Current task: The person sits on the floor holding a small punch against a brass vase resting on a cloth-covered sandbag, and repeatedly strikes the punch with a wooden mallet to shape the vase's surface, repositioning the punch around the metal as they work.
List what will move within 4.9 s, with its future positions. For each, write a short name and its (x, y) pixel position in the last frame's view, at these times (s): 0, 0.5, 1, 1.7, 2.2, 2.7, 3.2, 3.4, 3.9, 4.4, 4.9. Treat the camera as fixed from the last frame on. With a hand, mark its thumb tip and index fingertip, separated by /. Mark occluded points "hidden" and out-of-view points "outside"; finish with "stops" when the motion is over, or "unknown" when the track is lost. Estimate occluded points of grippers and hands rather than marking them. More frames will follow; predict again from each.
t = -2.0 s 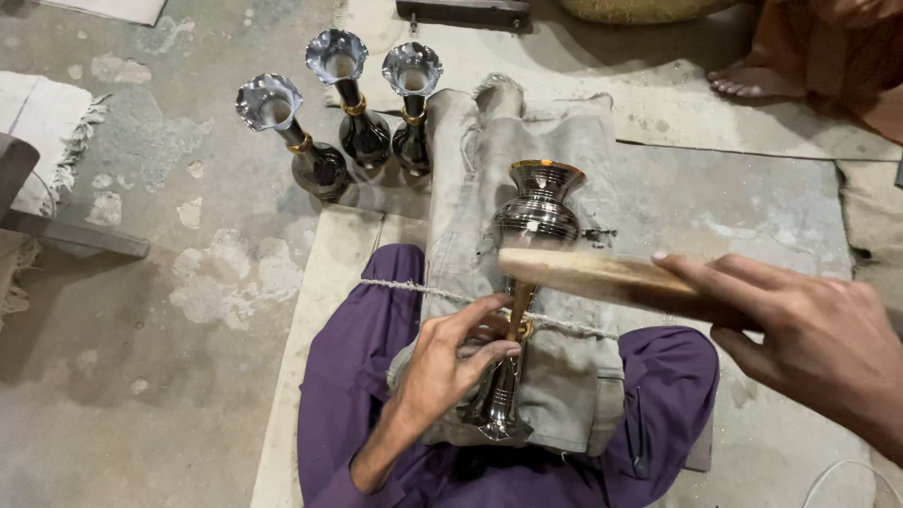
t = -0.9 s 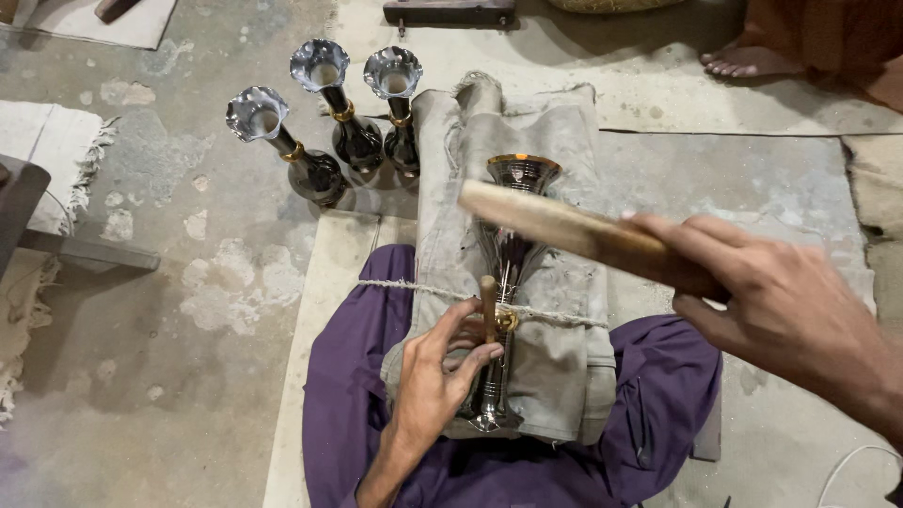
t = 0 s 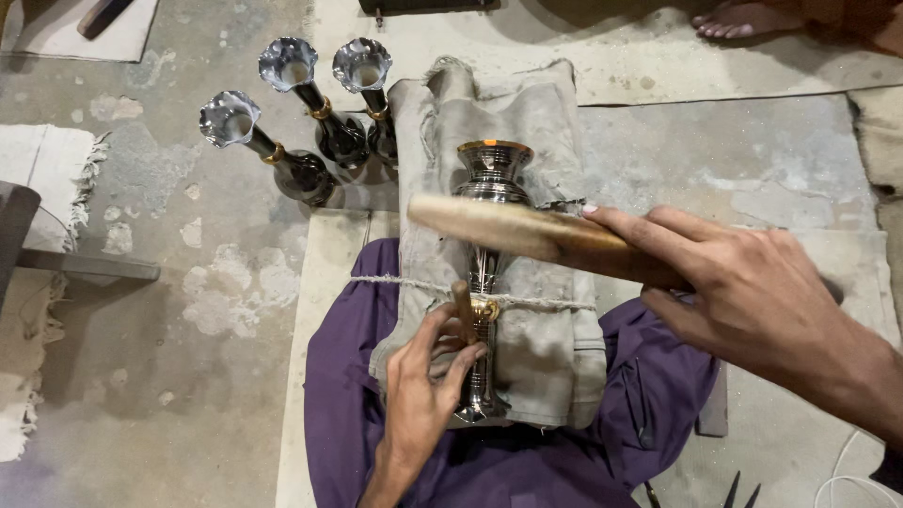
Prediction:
long wooden mallet stick: (614, 251) (604, 265) (626, 292) (680, 300) (630, 245) (651, 234) (644, 241) (640, 237) (614, 237) (618, 239) (634, 273)
small wooden-handled punch: (466, 313) (461, 322) (463, 327) (430, 309) (499, 287) (503, 286) (503, 290) (495, 291) (475, 292) (467, 297) (489, 299)
left hand: (476, 347)/(461, 305) (461, 354)/(453, 309) (466, 361)/(454, 311) (454, 331)/(433, 295) (495, 326)/(489, 278) (495, 327)/(491, 275) (494, 325)/(491, 280) (492, 327)/(484, 281) (485, 325)/(469, 281) (480, 327)/(460, 288) (486, 330)/(477, 286)
right hand: (651, 292)/(601, 228) (644, 305)/(605, 237) (646, 319)/(610, 255) (657, 349)/(661, 293) (630, 327)/(634, 278) (674, 296)/(658, 212) (683, 284)/(655, 215) (685, 279)/(650, 219) (659, 263)/(606, 201) (638, 244)/(591, 197) (656, 290)/(627, 233)

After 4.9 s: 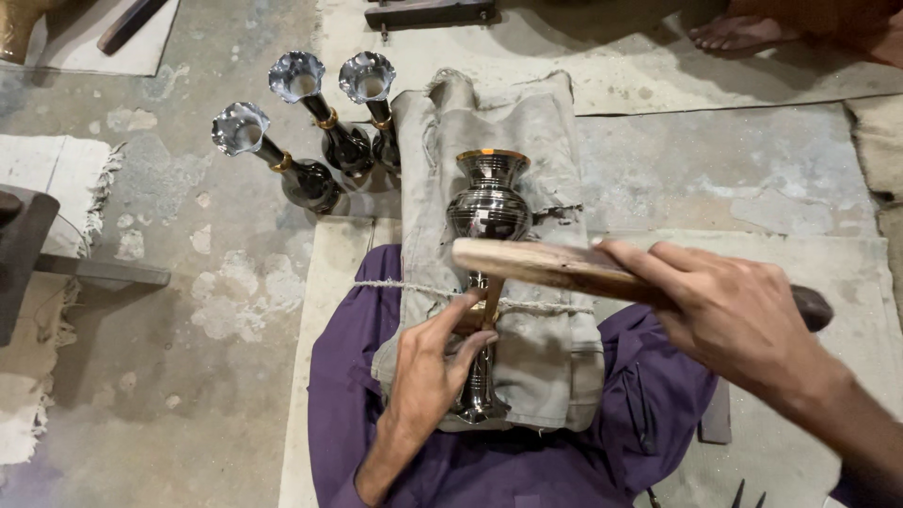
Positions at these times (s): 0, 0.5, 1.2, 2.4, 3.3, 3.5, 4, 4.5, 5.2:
long wooden mallet stick: (635, 279) (635, 312) (644, 382) (659, 243) (654, 237) (652, 243) (648, 251) (643, 264) (607, 274)
small wooden-handled punch: (491, 305) (516, 308) (539, 351) (505, 300) (480, 302) (472, 305) (459, 320) (450, 332) (450, 330)
left hand: (488, 335)/(479, 292) (501, 341)/(504, 298) (505, 360)/(544, 337) (506, 341)/(498, 288) (495, 336)/(479, 293) (490, 337)/(469, 295) (480, 345)/(449, 311) (475, 349)/(439, 314) (470, 351)/(438, 315)
right hand: (657, 296)/(627, 240) (655, 335)/(641, 284) (649, 391)/(658, 362) (681, 294)/(658, 217) (669, 245)/(600, 208) (659, 250)/(601, 216) (632, 258)/(571, 222) (652, 266)/(584, 233) (634, 280)/(566, 232)

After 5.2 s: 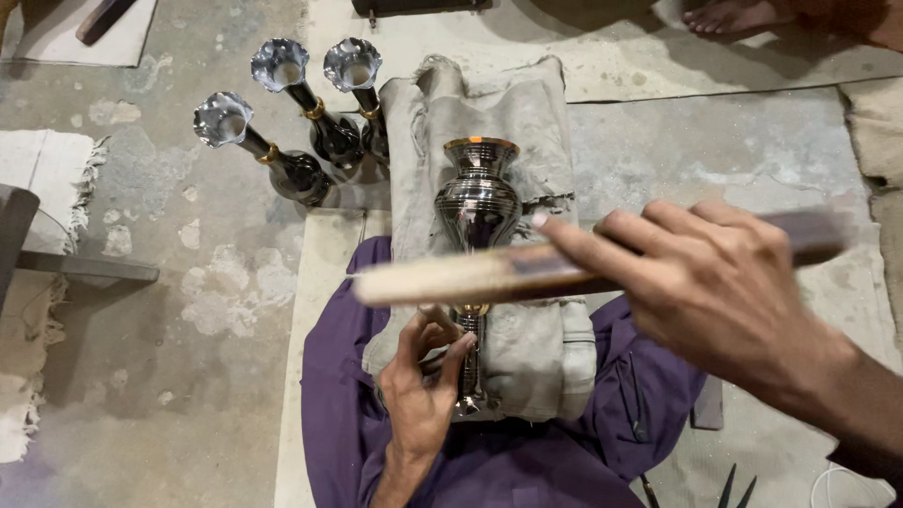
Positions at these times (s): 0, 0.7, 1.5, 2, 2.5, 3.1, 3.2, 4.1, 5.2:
long wooden mallet stick: (600, 262) (636, 276) (657, 315) (642, 368) (656, 336) (629, 218) (639, 238) (612, 266) (656, 392)
small wooden-handled punch: (444, 322) (472, 311) (522, 319) (536, 342) (472, 297) (473, 302) (474, 304) (483, 312) (536, 349)
left hand: (464, 342)/(432, 307) (471, 340)/(462, 295) (487, 345)/(515, 302) (494, 357)/(531, 327) (479, 333)/(471, 280) (487, 338)/(470, 291) (487, 339)/(469, 291) (486, 346)/(483, 294) (494, 349)/(534, 336)
right hand: (627, 268)/(559, 221) (654, 282)/(605, 239) (643, 362)/(643, 315) (627, 383)/(640, 353) (652, 365)/(657, 324) (653, 266)/(624, 212) (660, 257)/(624, 219) (653, 305)/(624, 244) (604, 424)/(624, 393)

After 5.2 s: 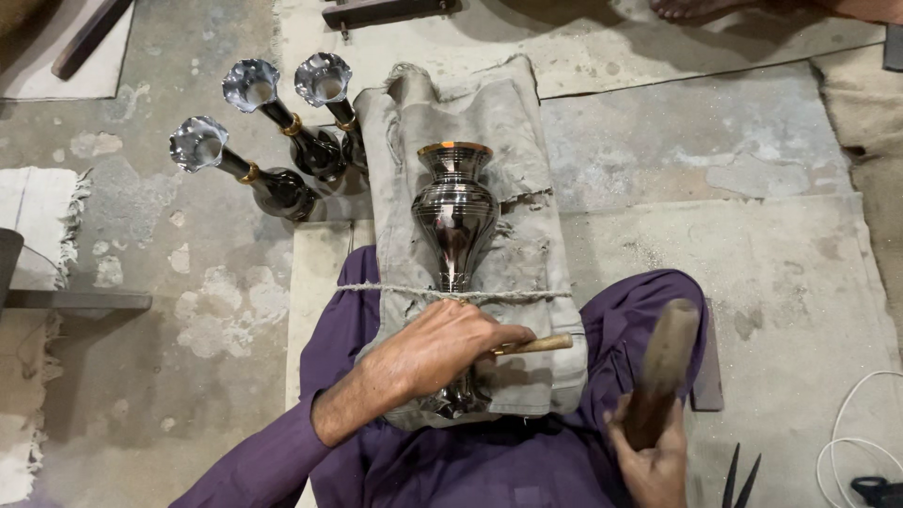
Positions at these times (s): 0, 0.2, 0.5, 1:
long wooden mallet stick: (659, 378) (647, 386) (620, 390) (598, 314)
small wooden-handled punch: (533, 346) (534, 346) (530, 346) (441, 326)
left hand: (491, 349)/(531, 332) (493, 345)/(533, 330) (483, 347)/(519, 330) (457, 351)/(431, 310)
right hand: (610, 415)/(627, 382) (607, 416)/(628, 385) (605, 411)/(625, 380) (625, 350)/(617, 293)

